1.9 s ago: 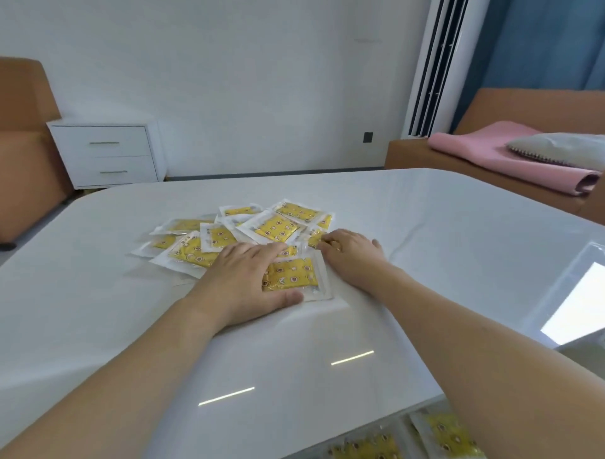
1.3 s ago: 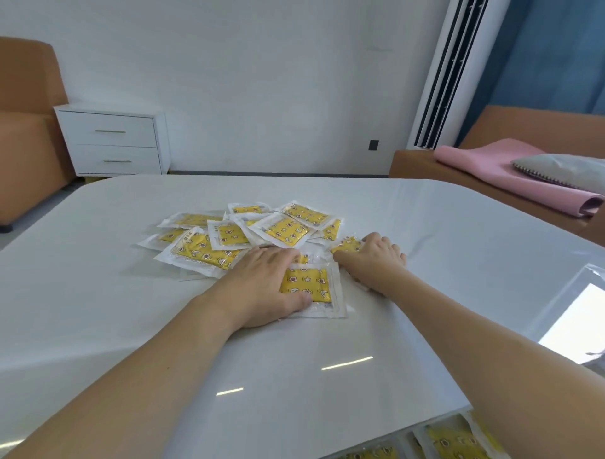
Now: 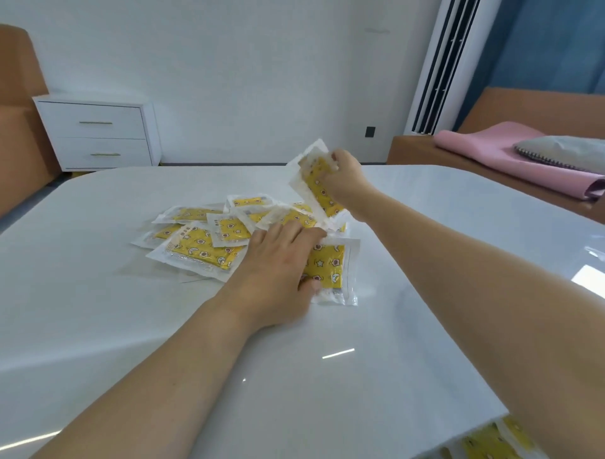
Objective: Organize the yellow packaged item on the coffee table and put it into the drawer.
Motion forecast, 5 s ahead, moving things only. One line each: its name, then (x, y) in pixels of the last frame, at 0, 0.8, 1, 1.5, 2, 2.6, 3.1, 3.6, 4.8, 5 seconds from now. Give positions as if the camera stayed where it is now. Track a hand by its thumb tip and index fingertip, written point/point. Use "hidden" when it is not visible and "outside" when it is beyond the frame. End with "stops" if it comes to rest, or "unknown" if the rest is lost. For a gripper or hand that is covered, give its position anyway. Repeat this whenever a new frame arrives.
bunch of yellow packets: (323, 267) outside outside outside outside outside outside outside outside outside
bunch of yellow packets: (320, 185) outside outside outside outside outside outside outside outside outside
left hand: (322, 276)/(326, 226) outside outside outside outside outside outside (597, 423)/outside outside (580, 450)/(569, 450)
right hand: (326, 172)/(324, 170) outside outside outside outside outside outside outside outside outside

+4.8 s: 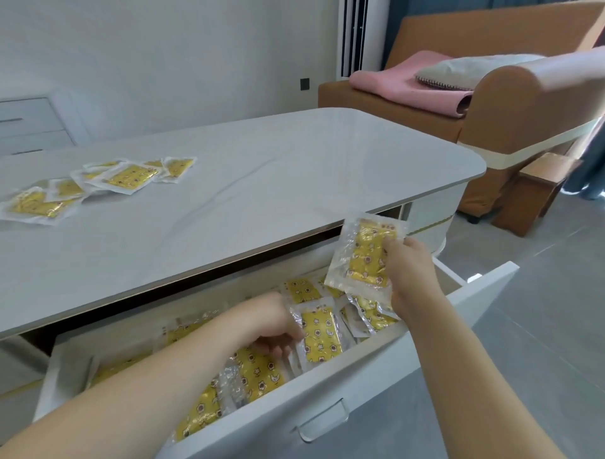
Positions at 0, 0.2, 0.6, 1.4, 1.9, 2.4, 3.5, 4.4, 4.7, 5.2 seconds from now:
bunch of yellow packets: (370, 256) (338, 281) (272, 346) (273, 366) stops
bunch of yellow packets: (130, 176) (130, 176) (130, 176) (130, 176) (131, 175) (117, 166) (111, 164) (175, 360) (172, 401) (185, 387)
bunch of yellow packets: (178, 167) (178, 167) (178, 167) (178, 167) (176, 166) (175, 173) (194, 157) (311, 284) (272, 290) (273, 298)
left hand: (299, 333)/(292, 343) (287, 285)/(288, 289) (236, 338)/(234, 335) (93, 217)/(89, 201) (123, 173)/(94, 173) (100, 179)/(92, 167) (98, 173)/(93, 153) (165, 329)/(181, 324) (171, 370)/(171, 360) (157, 330)/(180, 333)
right hand: (388, 243)/(378, 246) (352, 257)/(344, 266) (297, 311)/(291, 316) (177, 201)/(188, 184) (175, 170)/(183, 176) (150, 157)/(178, 153) (184, 148)/(195, 152) (305, 283)/(320, 277) (269, 292)/(281, 281) (266, 296)/(279, 285)

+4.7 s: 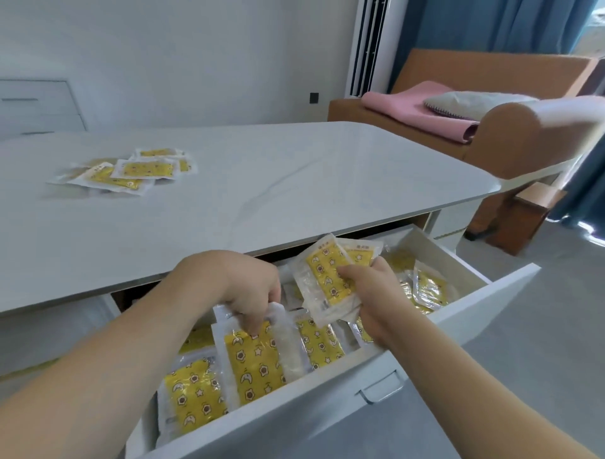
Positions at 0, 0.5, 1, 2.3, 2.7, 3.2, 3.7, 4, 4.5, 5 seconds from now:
bunch of yellow packets: (335, 272) (331, 280) (326, 282) (324, 298) (284, 280) (274, 311) stops
bunch of yellow packets: (113, 177) (113, 177) (113, 177) (113, 177) (113, 177) (113, 177) (129, 184) (138, 187) (146, 193) (154, 199)
bunch of yellow packets: (147, 169) (147, 169) (147, 169) (147, 169) (147, 169) (147, 169) (147, 169) (147, 169) (163, 173) (181, 162)
left hand: (258, 332)/(260, 322) (236, 298)/(247, 306) (218, 280)/(227, 291) (176, 339)/(169, 348) (199, 320)/(192, 334) (195, 236)/(208, 241) (129, 177)/(123, 165) (126, 161)/(123, 161) (128, 164)/(128, 163) (148, 181)/(152, 171)
right hand: (337, 271)/(345, 263) (331, 276)/(340, 268) (326, 277)/(337, 268) (314, 280)/(313, 284) (300, 281)/(300, 279) (283, 222)/(272, 228) (188, 185)/(196, 169) (173, 169)/(179, 157) (178, 161)/(188, 164) (184, 161)/(202, 157)

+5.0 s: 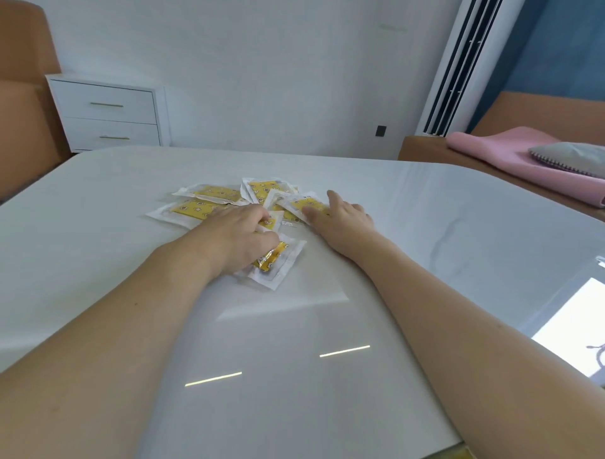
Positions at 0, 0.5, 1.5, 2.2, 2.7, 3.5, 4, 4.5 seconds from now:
bunch of yellow packets: (268, 254) (269, 268) (283, 279) (379, 332) outside outside outside outside
bunch of yellow packets: (306, 206) (317, 212) (346, 210) (476, 279) outside outside outside outside
left hand: (271, 232)/(271, 216) (271, 244)/(284, 232) (293, 275)/(302, 229) (402, 339)/(329, 298) outside outside outside (529, 439)/(503, 396)
right hand: (310, 206)/(324, 200) (302, 224)/(321, 208) (337, 201)/(346, 198) (460, 262)/(455, 258) outside outside outside outside

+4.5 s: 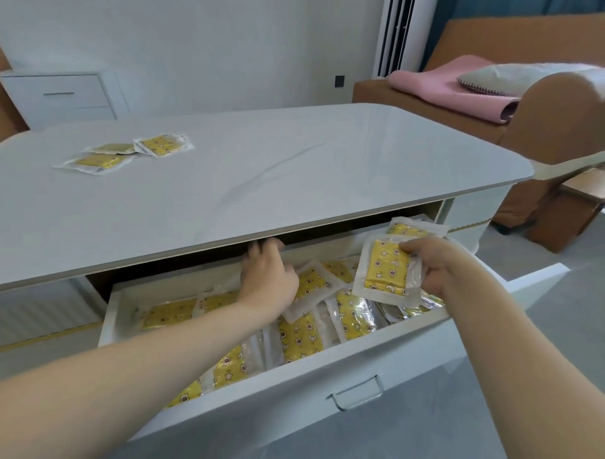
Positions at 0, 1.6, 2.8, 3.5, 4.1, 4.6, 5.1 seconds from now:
bunch of yellow packets: (308, 285) (222, 302) stops
bunch of yellow packets: (390, 264) (400, 248) hidden hidden hidden (313, 264) hidden
bunch of yellow packets: (104, 156) (104, 156) (119, 153) (123, 156) (162, 172) (222, 204) (248, 237)
bunch of yellow packets: (162, 145) (162, 145) (162, 145) (175, 154) (214, 158) (307, 191) (334, 232)
left hand: (285, 262)/(282, 244) (340, 238)/(356, 240) (132, 150)/(127, 141) (122, 150)/(110, 154) (159, 167)/(147, 168) (217, 201)/(219, 189) (221, 243)/(255, 215)
right hand: (397, 252)/(394, 254) (419, 213)/(416, 211) (165, 143)/(170, 133) (159, 146)/(184, 138) (199, 153)/(204, 153) (292, 178)/(306, 182) (322, 220)/(330, 224)

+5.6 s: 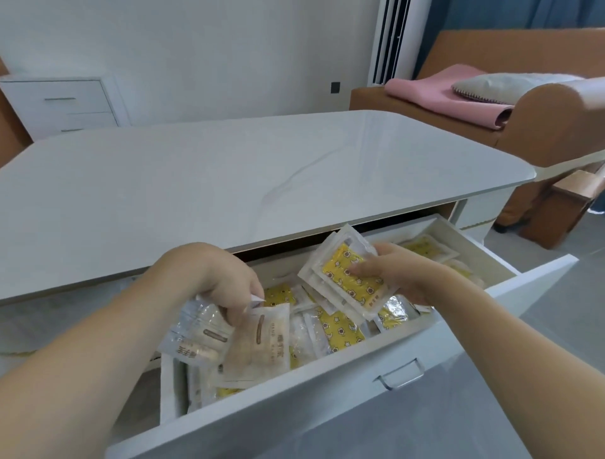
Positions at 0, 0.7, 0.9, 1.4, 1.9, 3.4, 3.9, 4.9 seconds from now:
bunch of yellow packets: (234, 336) (215, 369) (205, 332) (209, 347) (278, 330) (289, 339) stops
bunch of yellow packets: (350, 274) (323, 286) (328, 280) (326, 280) (339, 273) (365, 279) (392, 299) (383, 287)
white drawer: (345, 317) (345, 317) (345, 317) (345, 317) (345, 317) (345, 317) (345, 317) (343, 299)
left hand: (232, 321)/(247, 325) (228, 329)/(234, 342) (232, 295)/(244, 311) (232, 310)/(252, 333) (277, 302)/(308, 297) (316, 290)/(324, 285) (321, 313)/(318, 311) (357, 339)/(333, 238)
right hand: (346, 271)/(346, 266) (325, 282)/(327, 276) (331, 278)/(331, 273) (329, 277)/(328, 272) (340, 270)/(339, 267) (376, 261)/(370, 272) (399, 291)/(402, 278) (407, 238)/(403, 223)

